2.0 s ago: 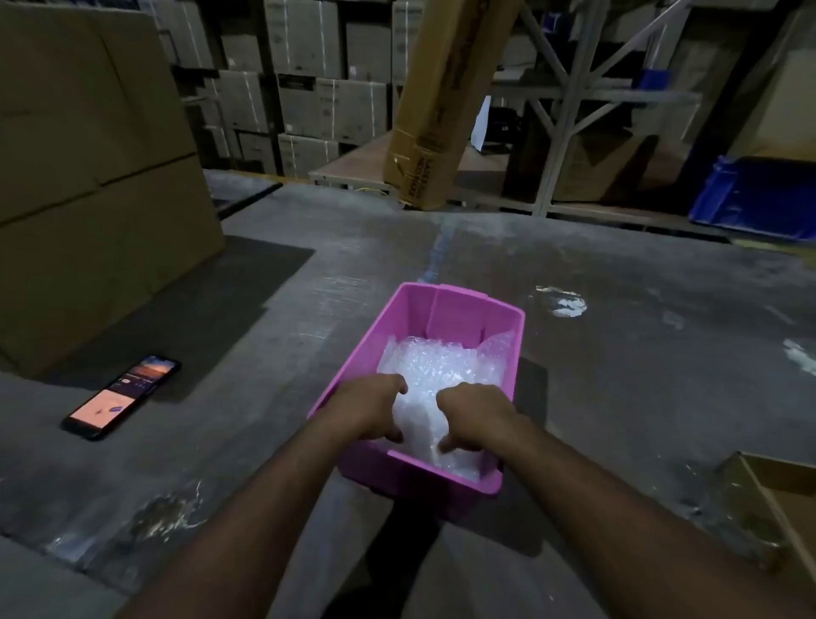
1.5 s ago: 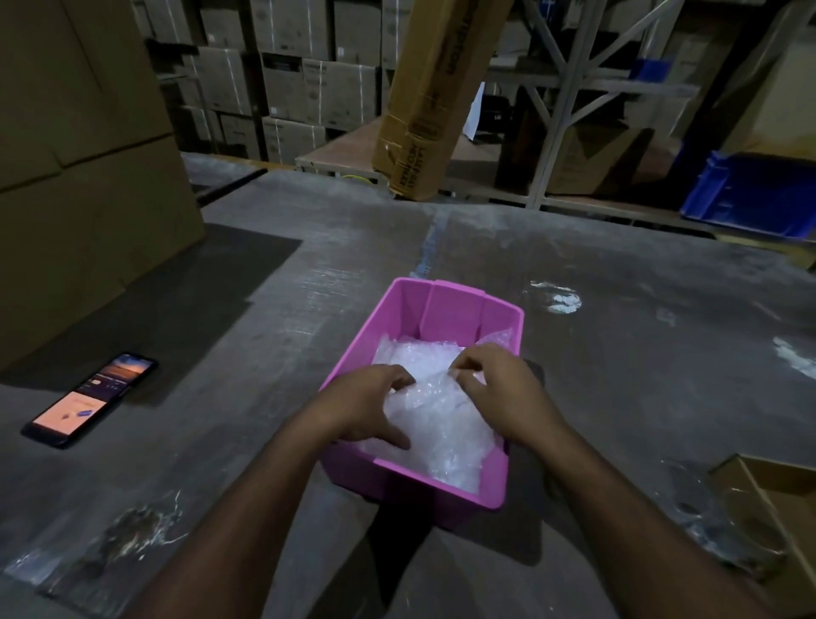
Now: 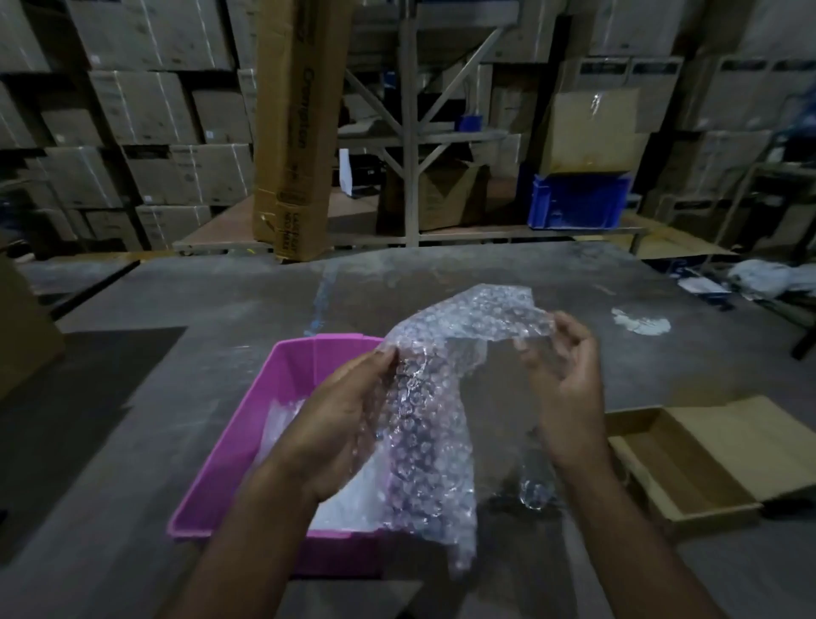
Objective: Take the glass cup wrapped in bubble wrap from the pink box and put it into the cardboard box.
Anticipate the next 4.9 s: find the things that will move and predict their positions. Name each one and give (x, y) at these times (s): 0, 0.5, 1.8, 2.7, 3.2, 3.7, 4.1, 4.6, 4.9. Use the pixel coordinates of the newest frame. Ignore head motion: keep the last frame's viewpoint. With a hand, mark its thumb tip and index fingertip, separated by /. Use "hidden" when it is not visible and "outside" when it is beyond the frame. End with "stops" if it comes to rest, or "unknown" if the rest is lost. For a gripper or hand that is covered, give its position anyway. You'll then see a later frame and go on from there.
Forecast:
long bubble wrap sheet: (440, 389) (544, 443) outside outside (792, 450) (759, 431) (756, 446) (791, 439) (770, 441)
left hand: (393, 357)/(425, 361) (509, 393)/(538, 403) (758, 539)/(785, 499) (732, 445)/(740, 418) (722, 420)/(712, 397) (680, 393)/(682, 411) (682, 390)/(709, 391) (758, 431)/(714, 399) (771, 414)/(734, 388)
right hand: (520, 342)/(552, 314) (602, 443)/(549, 443) outside outside outside outside outside/(772, 409) outside outside

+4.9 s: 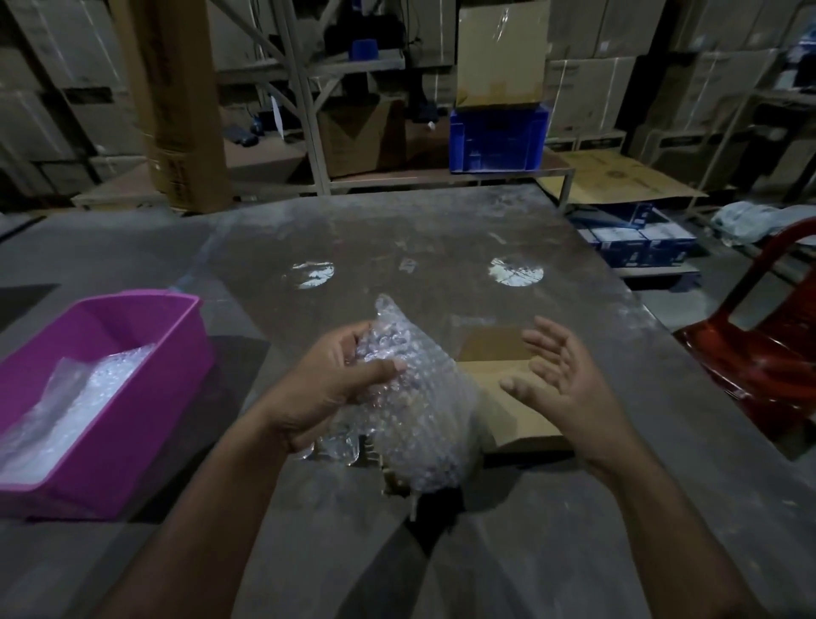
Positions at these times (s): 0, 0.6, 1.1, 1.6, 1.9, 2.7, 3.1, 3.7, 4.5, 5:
long bubble wrap sheet: (414, 398) (456, 376) (458, 408) (441, 382) (439, 365) (432, 403) (425, 372) (433, 405) (435, 371) (439, 373)
left hand: (408, 372)/(408, 344) (403, 363)/(425, 354) (419, 380)/(417, 350) (423, 407)/(417, 350) (420, 390)/(408, 333) (425, 410)/(421, 402) (409, 386)/(409, 367) (411, 430)/(411, 401) (407, 377)/(393, 366) (433, 390)/(396, 326)
right hand: (499, 383)/(528, 320) (474, 368)/(499, 324) (495, 377)/(502, 345) (477, 393)/(470, 366) (477, 375)/(467, 335) (461, 397)/(453, 395) (456, 387)/(445, 344) (462, 415)/(444, 378) (474, 355)/(480, 342) (465, 372)/(469, 320)

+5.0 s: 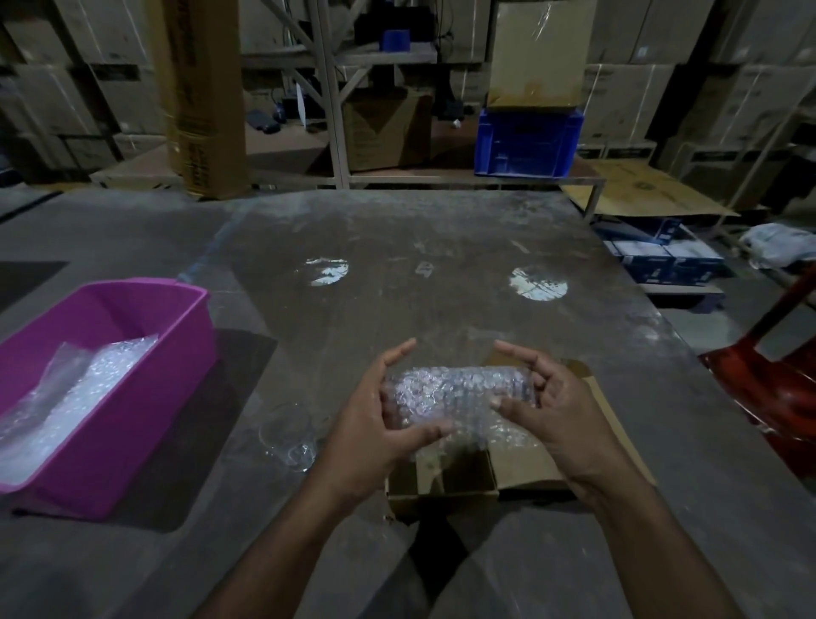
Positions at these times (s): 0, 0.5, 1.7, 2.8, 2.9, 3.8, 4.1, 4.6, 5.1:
long bubble wrap sheet: (459, 402) (450, 388) (450, 424) (435, 426) stops
left hand: (452, 422)/(415, 345) (418, 391)/(404, 374) (434, 387)/(440, 381) (418, 452)/(422, 394) (419, 451)/(424, 394) (422, 466)/(414, 440) (412, 454)/(405, 426) (406, 463)/(401, 456) (416, 469)/(415, 466)
right hand: (488, 403)/(496, 345) (491, 405)/(505, 398) (462, 398)/(468, 372) (453, 455)/(445, 448) (454, 454)/(448, 445) (455, 453)/(454, 455) (443, 456)/(438, 441) (428, 456)/(400, 433) (445, 466)/(442, 456)

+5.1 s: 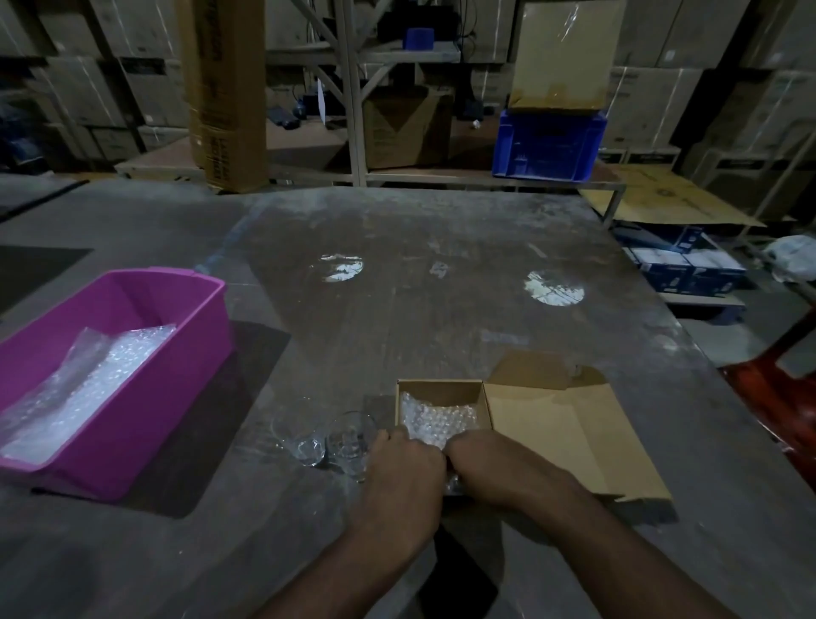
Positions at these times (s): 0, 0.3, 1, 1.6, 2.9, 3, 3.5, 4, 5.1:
long bubble wrap sheet: (441, 430) (442, 430) (441, 416) (440, 428) (431, 447) stops
square bubble wrap sheet: (105, 388) (105, 388) (105, 388) (105, 388) (105, 388) (105, 388) (118, 386) (129, 388) (128, 341)
left hand: (425, 469)/(424, 466) (425, 469)/(424, 466) (422, 478)/(421, 469) (435, 474)/(426, 477) (15, 423)/(13, 418) outside (20, 405)/(13, 381) (50, 382)/(38, 357) (70, 298)/(81, 334)
right hand: (454, 469)/(451, 458) (451, 467)/(445, 458) (423, 444)/(408, 432) (458, 477)/(458, 474) (124, 391)/(110, 393) (100, 375)/(88, 378) (142, 362)/(148, 352) (141, 345)/(142, 344) (163, 317)/(189, 312)

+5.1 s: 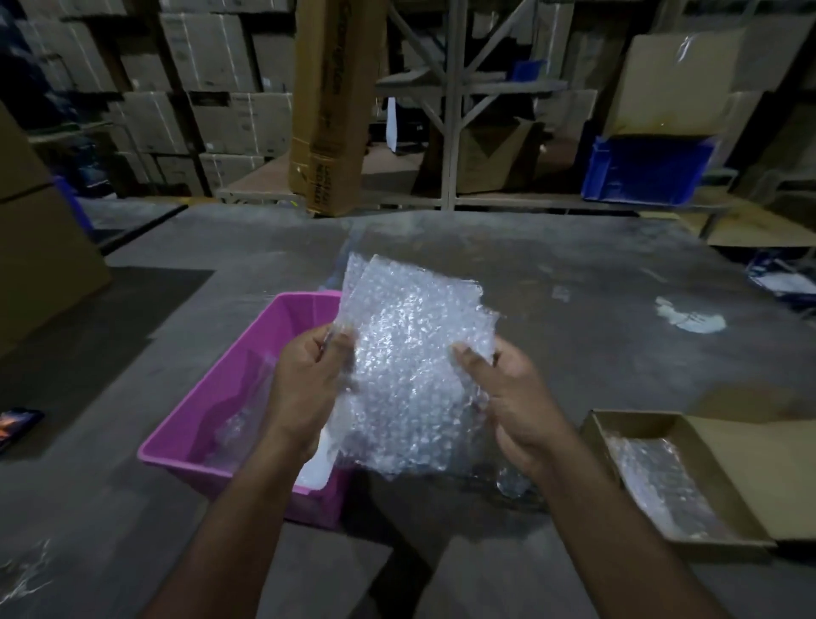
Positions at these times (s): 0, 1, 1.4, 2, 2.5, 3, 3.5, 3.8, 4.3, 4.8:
square bubble wrap sheet: (411, 368) (271, 338) (381, 327) (491, 363) (691, 405) outside (803, 419) (770, 449) (717, 458) (689, 467)
clear bubble wrap sheet: (383, 376) (205, 389) (296, 407) (283, 413) stops
left hand: (352, 324)/(356, 360) (140, 332)/(157, 362) (254, 365)/(242, 374) (456, 328)/(430, 275) (630, 391)/(616, 338) (733, 373)/(708, 337) (722, 361)/(704, 358) (714, 421)/(681, 378) (654, 414)/(641, 397) (620, 413)/(617, 386)
right hand: (454, 345)/(450, 339) (328, 321)/(319, 316) (406, 277)/(404, 268) (546, 323)/(554, 298) (710, 408)/(713, 358) (810, 418)/outside (812, 435)/(805, 422) (768, 438)/(773, 423) (739, 487)/(737, 425) (722, 504)/(695, 489)

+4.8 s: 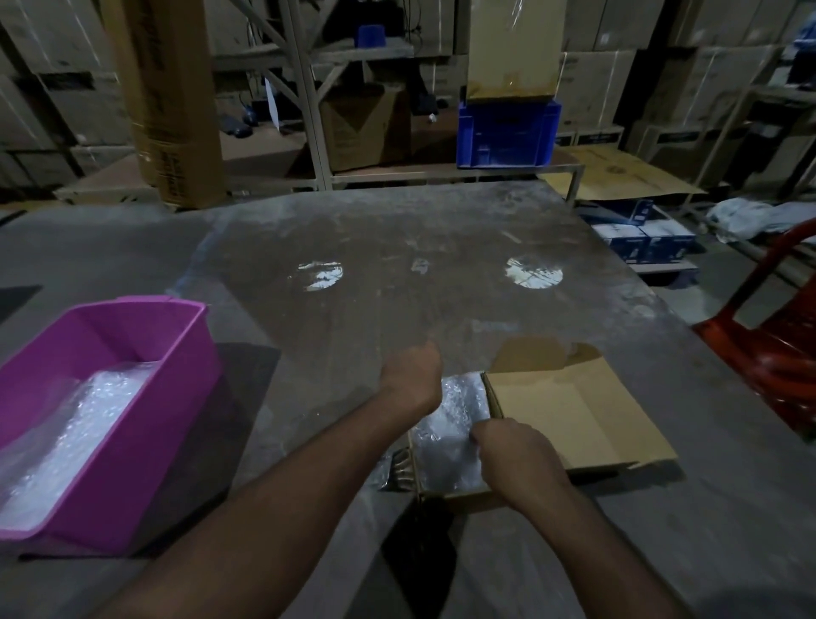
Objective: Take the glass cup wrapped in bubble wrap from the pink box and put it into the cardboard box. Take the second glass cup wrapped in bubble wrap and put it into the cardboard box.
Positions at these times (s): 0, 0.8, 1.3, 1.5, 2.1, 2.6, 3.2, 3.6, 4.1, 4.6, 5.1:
square bubble wrap sheet: (451, 428) (457, 423) (457, 429) (460, 445) (461, 444) (459, 449) (418, 447) stops
clear glass cup: (368, 456) (368, 456) (368, 456) (368, 456) (368, 456) (368, 456) (368, 456) (368, 452) (374, 442) (388, 451) (363, 462)
left hand: (422, 382)/(424, 355) (436, 440)/(451, 400) (435, 427)/(443, 404) (439, 432)/(444, 411) (436, 439)/(437, 417) (425, 435)/(432, 418) (377, 386)/(371, 352) (324, 416)/(319, 398) (337, 470)/(334, 453) (388, 507)/(363, 450) (355, 510)/(331, 465)
right hand: (495, 454)/(480, 443) (447, 469)/(435, 453) (465, 466)/(466, 475) (473, 458)/(469, 423) (480, 431)/(476, 420) (512, 489)/(508, 486) (405, 459)/(398, 426) (360, 480)/(366, 397) (371, 455)/(397, 387) (391, 462)/(413, 391) (342, 532)/(353, 402)

